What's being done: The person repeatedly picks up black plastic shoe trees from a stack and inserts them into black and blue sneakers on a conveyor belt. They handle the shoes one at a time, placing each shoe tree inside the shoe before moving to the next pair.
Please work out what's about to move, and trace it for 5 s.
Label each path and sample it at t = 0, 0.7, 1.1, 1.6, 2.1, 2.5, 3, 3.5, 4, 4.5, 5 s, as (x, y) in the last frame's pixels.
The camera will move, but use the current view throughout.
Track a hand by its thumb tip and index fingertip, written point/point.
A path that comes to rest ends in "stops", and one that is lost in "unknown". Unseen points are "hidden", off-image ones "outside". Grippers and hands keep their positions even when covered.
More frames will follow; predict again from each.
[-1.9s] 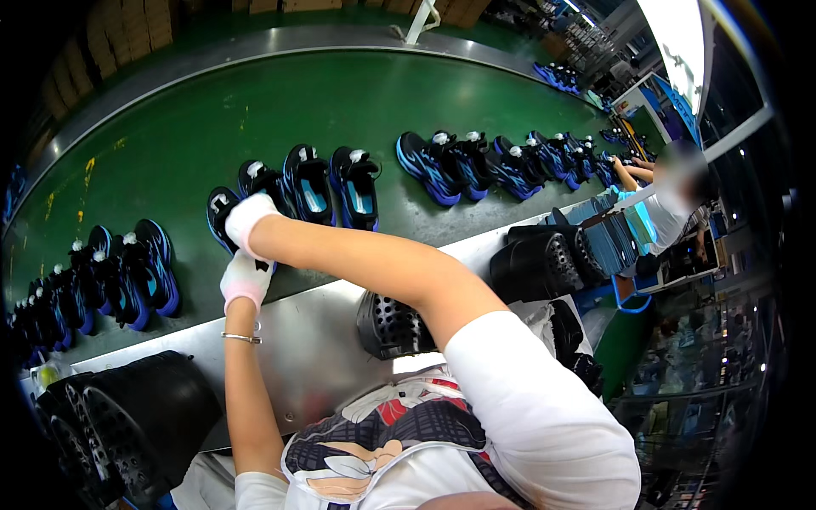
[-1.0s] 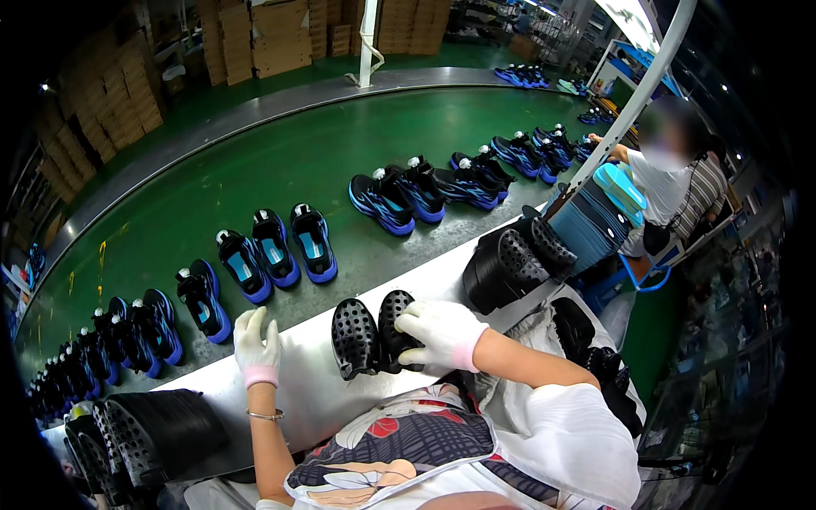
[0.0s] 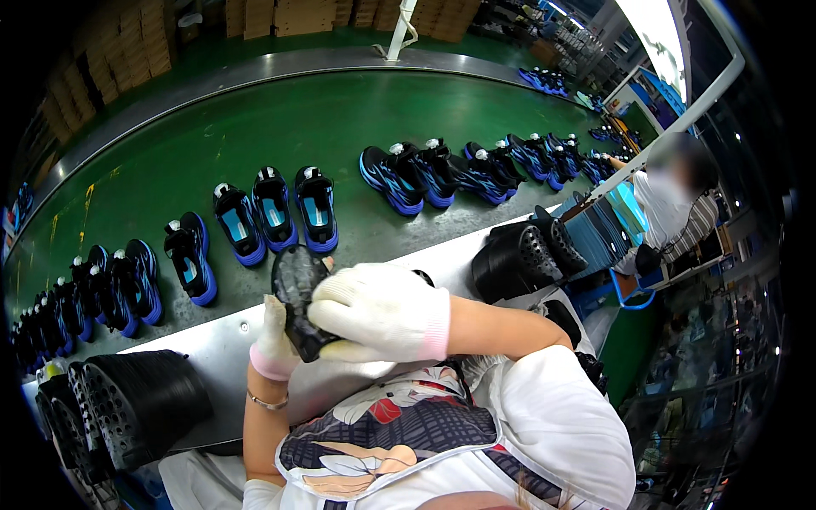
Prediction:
black and blue sneaker: (238, 224) (238, 224) (233, 227) (234, 236) (233, 242) (230, 229) (209, 250) stops
black and blue sneaker: (274, 210) (274, 210) (274, 210) (274, 210) (274, 210) (274, 210) (274, 210) (289, 239) (291, 238) (298, 235) (304, 235)
black and blue sneaker: (316, 210) (316, 210) (316, 210) (316, 210) (316, 210) (316, 210) (300, 218) (318, 210) stops
black perforated plastic shoe tree: (303, 300) (266, 276) (277, 240) (247, 237) hidden hidden hidden hidden hidden hidden hidden
black perforated plastic shoe tree: (384, 315) (384, 315) (384, 315) (384, 315) (384, 315) (384, 315) (384, 315) (384, 315) (388, 304) (391, 302) (368, 295)
left hand: (261, 293)/(320, 266) (268, 272)/(269, 252) (263, 256)/(243, 238) (271, 262)/(269, 255) (274, 274)/(267, 279) (273, 265)/(263, 269) (269, 251)/(260, 231) (318, 268)/(305, 265) (322, 269)/(310, 268) (324, 271)/(312, 246) (311, 259)/(351, 246)
right hand: (334, 349)/(326, 316) (295, 290)/(315, 276) (293, 234)/(320, 233) (252, 225)/(280, 223) (248, 250)/(255, 246) (242, 246)/(247, 242) (311, 259)/(310, 239) (360, 255)/(359, 241) (403, 346)/(406, 325) (404, 343)/(409, 322) (411, 334)/(412, 305)

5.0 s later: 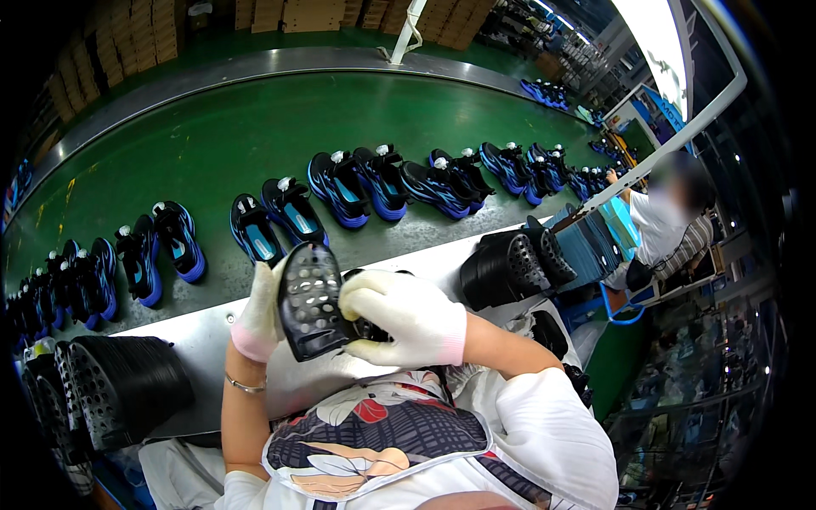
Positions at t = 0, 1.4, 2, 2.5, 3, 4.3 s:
black and blue sneaker: (256, 233) (252, 233) (248, 238) (243, 244) (240, 242) (241, 262)
black perforated plastic shoe tree: (312, 301) (278, 237) hidden hidden hidden hidden
left hand: (259, 259)/(306, 247) (295, 260)/(284, 253) (294, 261)/(282, 259) (294, 267)/(283, 269) (283, 271)/(274, 267) (238, 267)/(230, 275)
right hand: (356, 346)/(357, 315) (299, 237)/(325, 226) (272, 235)/(280, 225) (261, 246)/(266, 242) (250, 246)/(262, 240) (240, 259)/(254, 250)

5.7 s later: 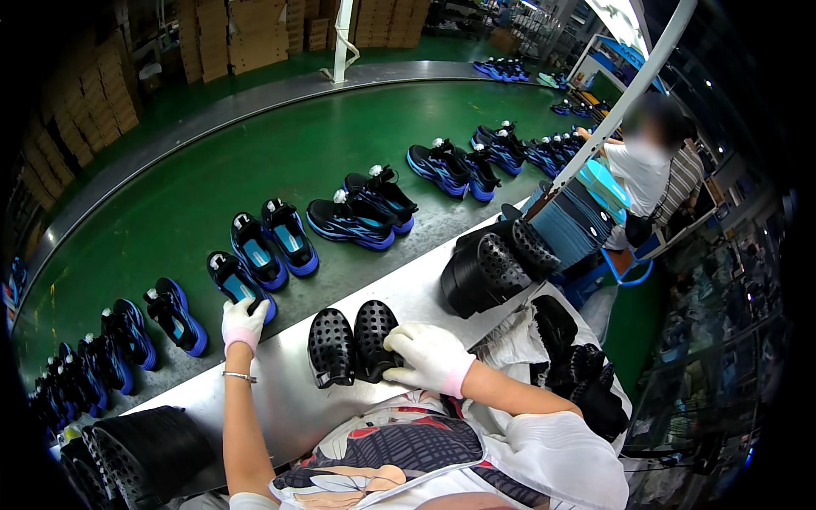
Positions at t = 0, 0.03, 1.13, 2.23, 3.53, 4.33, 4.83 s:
black and blue sneaker: (240, 287) (241, 288) (219, 285) (221, 288) (219, 297) (194, 304) (194, 304)
black and blue sneaker: (259, 251) (259, 251) (259, 251) (259, 251) (259, 251) (246, 264) (255, 275)
black perforated plastic shoe tree: (376, 338) (377, 339) (241, 324) (238, 295) hidden hidden hidden
black perforated plastic shoe tree: (331, 346) (331, 346) (331, 346) (331, 346) (331, 346) (354, 331) (357, 330)
left hand: (266, 304)/(253, 302) (266, 305)/(252, 301) (235, 330)/(242, 304) (261, 313)/(253, 304) (242, 315)/(231, 312) (268, 287)/(255, 283) (282, 306)/(264, 289)
right hand: (390, 374)/(393, 350) (390, 374)/(392, 350) (279, 350)/(274, 318) (240, 284)/(266, 276) (294, 342)/(296, 324) (371, 377)/(371, 352) (380, 362)/(376, 340)

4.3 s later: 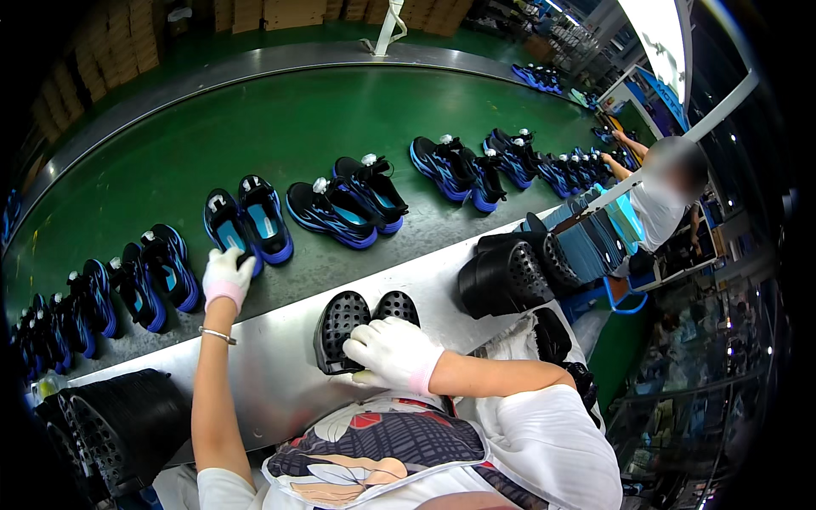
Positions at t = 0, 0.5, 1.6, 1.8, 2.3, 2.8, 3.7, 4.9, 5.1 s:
black and blue sneaker: (231, 232) (239, 248) (229, 251) (229, 251) (220, 250) (236, 236) (227, 243) (210, 237) (206, 250)
black perforated plastic shoe tree: (344, 330) (348, 333) (250, 306) (247, 305) (253, 270) hidden hidden hidden hidden
left hand: (252, 261)/(239, 254) (265, 286)/(248, 263) (214, 277)/(232, 272) (221, 278)/(237, 269) (263, 279)/(249, 264) (269, 278)/(257, 270) (264, 280)/(252, 281) (236, 267)/(218, 250) (262, 275)/(248, 258)
right hand: (355, 380)/(359, 353) (368, 367)/(367, 343) (279, 325)/(292, 304) (279, 315)/(290, 294) (274, 261)/(294, 247) (242, 255)/(237, 246) (242, 267)/(234, 259) (462, 274)/(459, 268) (463, 313)/(462, 298)

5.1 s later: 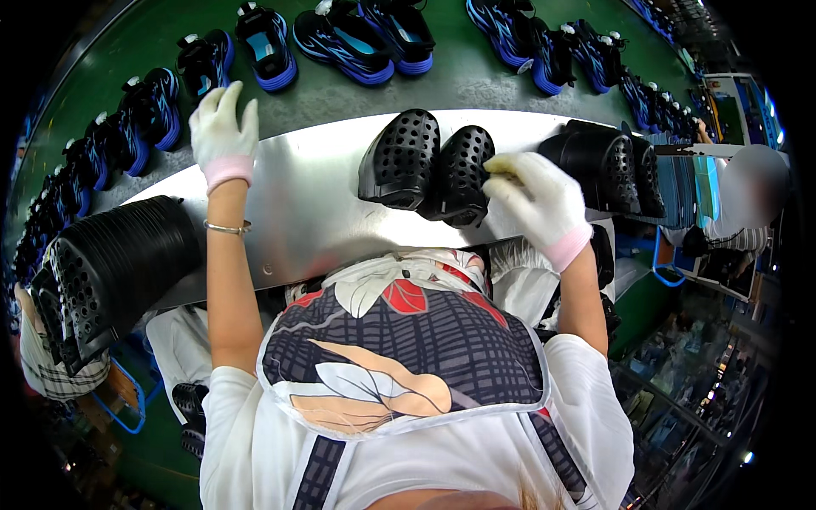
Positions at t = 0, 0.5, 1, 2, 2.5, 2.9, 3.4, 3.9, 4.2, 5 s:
black and blue sneaker: (265, 46) (265, 46) (265, 46) (265, 46) (255, 54) (260, 59) (257, 62) (267, 56) (231, 63) (215, 85)
black and blue sneaker: (342, 45) (342, 45) (342, 45) (342, 45) (342, 45) (342, 45) (342, 45) (342, 45) (342, 45) (355, 61)
black perforated plastic shoe tree: (467, 175) (470, 171) (372, 141) (329, 72) (299, 50) hidden hidden hidden hidden hidden
black perforated plastic shoe tree: (407, 158) (407, 158) (407, 158) (407, 158) (407, 158) (407, 158) (407, 158) (407, 158) (407, 158) (429, 165)
left hand: (251, 103)/(238, 85) (301, 114)/(294, 95) (301, 109)/(337, 87) (282, 77)/(276, 71) (293, 77)/(286, 71) (294, 90)/(290, 88) (294, 92)/(288, 96) (296, 92)/(288, 93) (264, 76)/(249, 64) (358, 103)/(353, 71)
right hand: (489, 189)/(494, 168) (476, 214)/(488, 190) (409, 206)/(420, 160) (327, 89)/(350, 79) (284, 40)/(317, 36) (264, 64)/(283, 56) (259, 68)/(274, 61) (277, 65)/(288, 61) (388, 90)/(401, 87) (415, 216)/(426, 194)

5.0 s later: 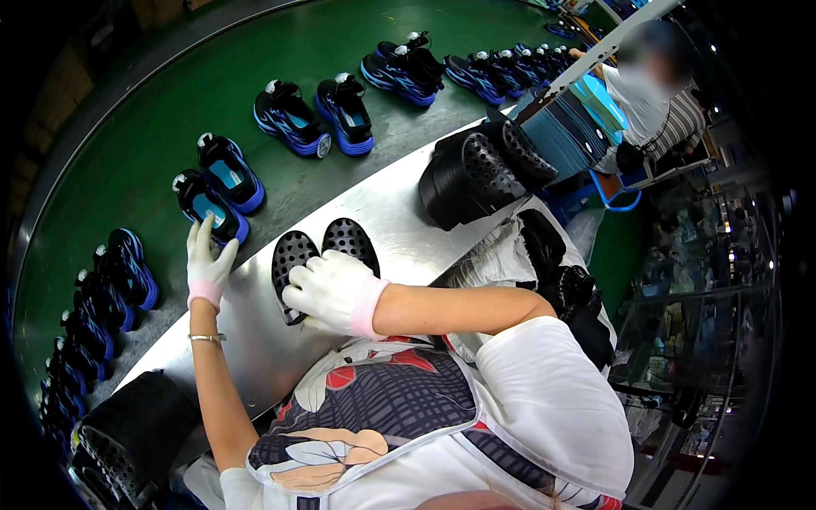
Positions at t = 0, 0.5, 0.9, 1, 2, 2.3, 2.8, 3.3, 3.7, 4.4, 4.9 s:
black and blue sneaker: (210, 208) (195, 209) (195, 209) (195, 209) (211, 225) (187, 216) (210, 213) (206, 213) (184, 246) hidden hidden
black perforated plastic shoe tree: (296, 272) (281, 279) (233, 297) (232, 287) (192, 207) hidden hidden hidden hidden hidden hidden
left hand: (229, 244)/(213, 219) (206, 242)/(200, 224) (180, 257)/(219, 228) (173, 259)/(197, 237) (175, 198)/(177, 199) (172, 234)/(168, 231) (249, 239)/(243, 244) (241, 242)/(235, 242) (352, 299)/(333, 301) (389, 378)/(382, 375) (367, 371)/(369, 374)
right hand: (308, 319)/(306, 297) (317, 322)/(304, 294) (273, 332)/(247, 297) (251, 322)/(237, 274) (200, 211)/(214, 199) (197, 221)/(201, 217) (205, 218)/(212, 202) (194, 215)/(205, 204) (183, 263)/(194, 250) (227, 385)/(227, 381) (223, 387)/(223, 381)

